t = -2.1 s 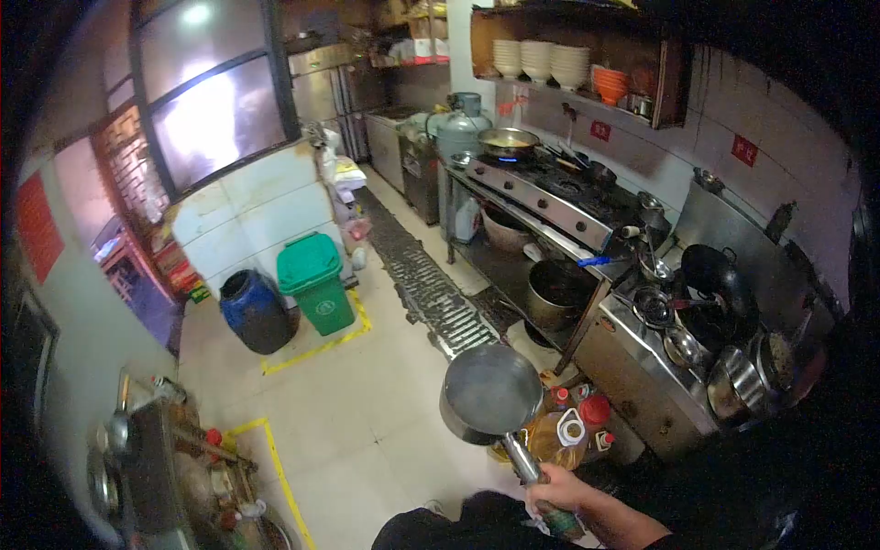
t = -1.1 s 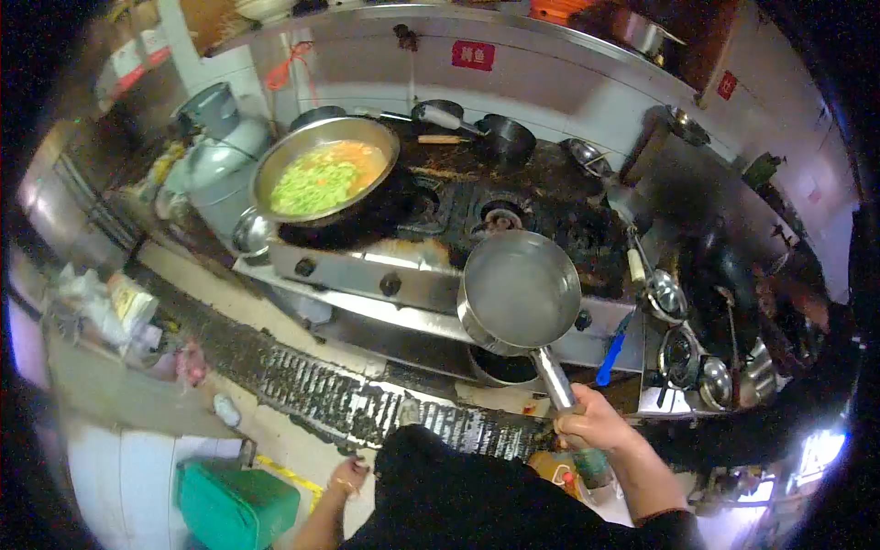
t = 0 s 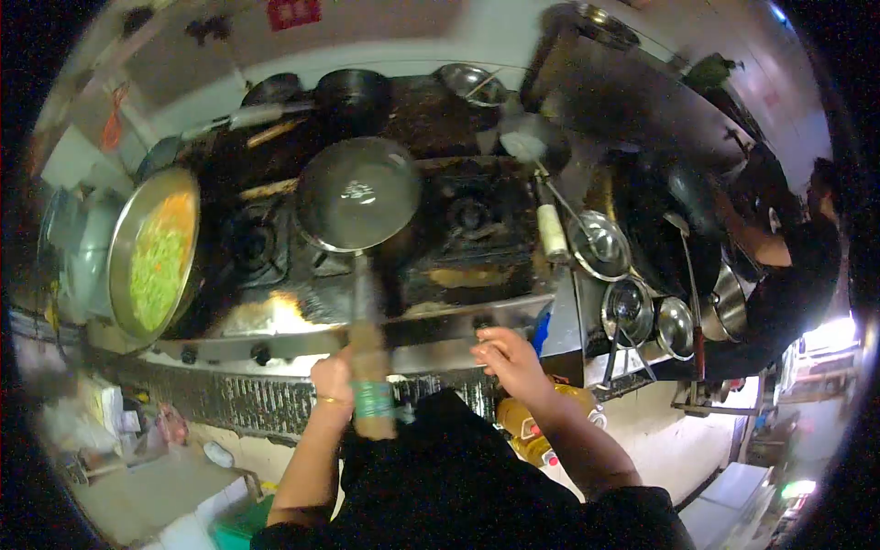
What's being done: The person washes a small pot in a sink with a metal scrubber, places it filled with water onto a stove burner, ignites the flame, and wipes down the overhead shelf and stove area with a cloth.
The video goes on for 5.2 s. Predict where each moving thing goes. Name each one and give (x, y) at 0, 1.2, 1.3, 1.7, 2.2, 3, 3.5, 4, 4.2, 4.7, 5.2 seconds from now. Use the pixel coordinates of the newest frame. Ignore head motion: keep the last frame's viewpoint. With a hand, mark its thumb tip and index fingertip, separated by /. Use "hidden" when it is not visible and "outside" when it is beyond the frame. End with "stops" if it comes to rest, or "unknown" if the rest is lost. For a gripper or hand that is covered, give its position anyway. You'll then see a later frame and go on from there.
blue-handled stove lighter: (542, 330) (507, 335) (480, 335) (438, 312) (443, 312) (549, 348) (553, 324) stops
left hand: (370, 364)/(357, 360) (363, 344)/(375, 350) (364, 345)/(376, 348) (362, 343)/(378, 352) (361, 346)/(378, 354) (358, 348)/(377, 352) (363, 350)/(375, 350) (364, 350)/(377, 352) (361, 342)/(375, 346) (356, 353)/(377, 363) (360, 351)/(380, 356)
right hand: (484, 349)/(478, 339) (513, 383)/(520, 356) (493, 377)/(501, 346) (449, 356)/(462, 323) (446, 349)/(461, 326) (547, 380)/(565, 361) (541, 371)/(570, 352) (543, 378)/(573, 359) (555, 331)/(594, 301) outside (156, 39)/outside

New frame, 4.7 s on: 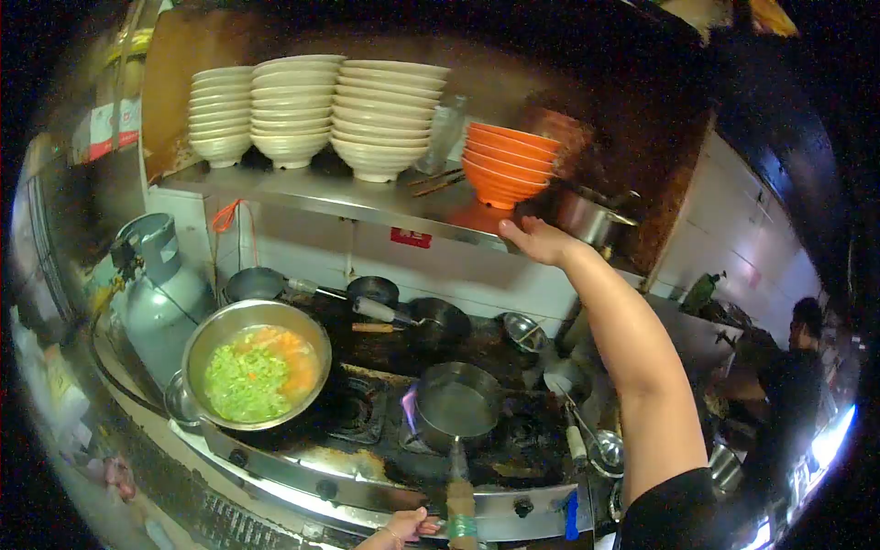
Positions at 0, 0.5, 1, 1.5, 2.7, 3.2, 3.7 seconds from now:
right hand: (495, 230)/(522, 217) (417, 245)/(437, 207) (596, 331)/(604, 292) (621, 281)/(634, 267) unknown

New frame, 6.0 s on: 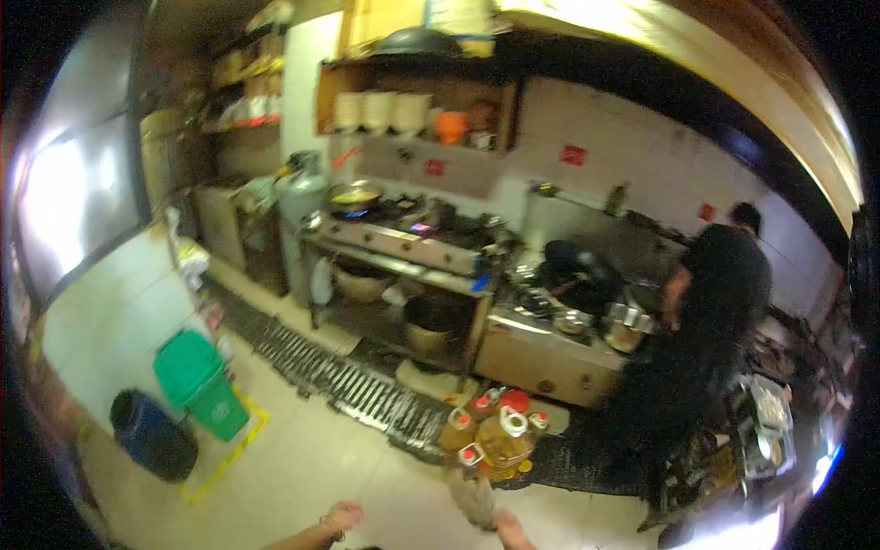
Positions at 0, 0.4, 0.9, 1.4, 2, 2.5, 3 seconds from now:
grey wiping cloth: (474, 498) (384, 391) (359, 268) (351, 201) (391, 138) (366, 137) (344, 135)
left hand: (364, 517)/(368, 516) (318, 464)/(320, 467) unknown
right hand: (499, 523)/(498, 516) (424, 367)/(400, 370) unknown

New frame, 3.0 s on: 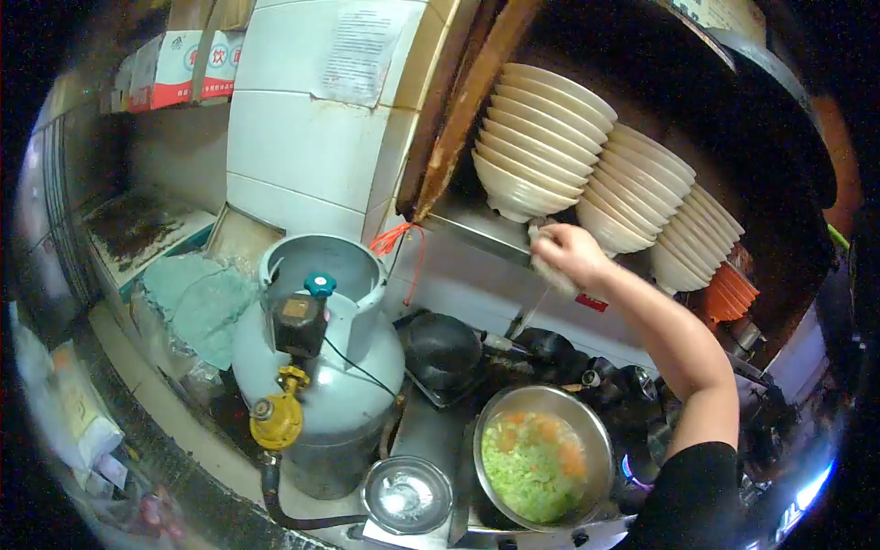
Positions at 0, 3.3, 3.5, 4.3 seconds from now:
grey wiping cloth: (550, 261) hidden (731, 355) (743, 373)

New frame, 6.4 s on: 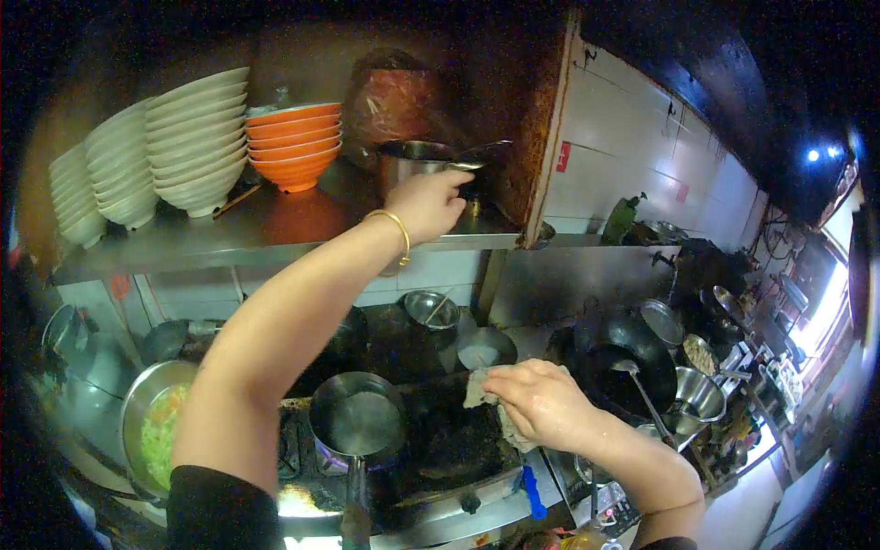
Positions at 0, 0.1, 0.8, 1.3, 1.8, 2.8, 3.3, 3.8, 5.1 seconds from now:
grey wiping cloth: (498, 406) (495, 403) (491, 250) (478, 247) (576, 359) (480, 214) (342, 238) (489, 228) (545, 453)
small dark-capped bottle: (474, 206) hidden hidden hidden hidden (329, 176) (311, 163) (341, 193) hidden
left hand: (456, 200)/(459, 185) (475, 200)/(481, 192) (389, 201)/(390, 194) (382, 203)/(385, 194) (377, 205)/(380, 200) (334, 182)/(338, 173) (310, 164)/(317, 144) (342, 193)/(346, 181) (245, 483)/(243, 466)
right hand: (507, 401)/(492, 383) (506, 400)/(490, 383) (468, 209)/(471, 212) (477, 211)/(482, 208) (553, 346)/(543, 319) (458, 193)/(477, 193) (275, 251)/(289, 240) (491, 247)/(497, 239) (548, 475)/(549, 452)

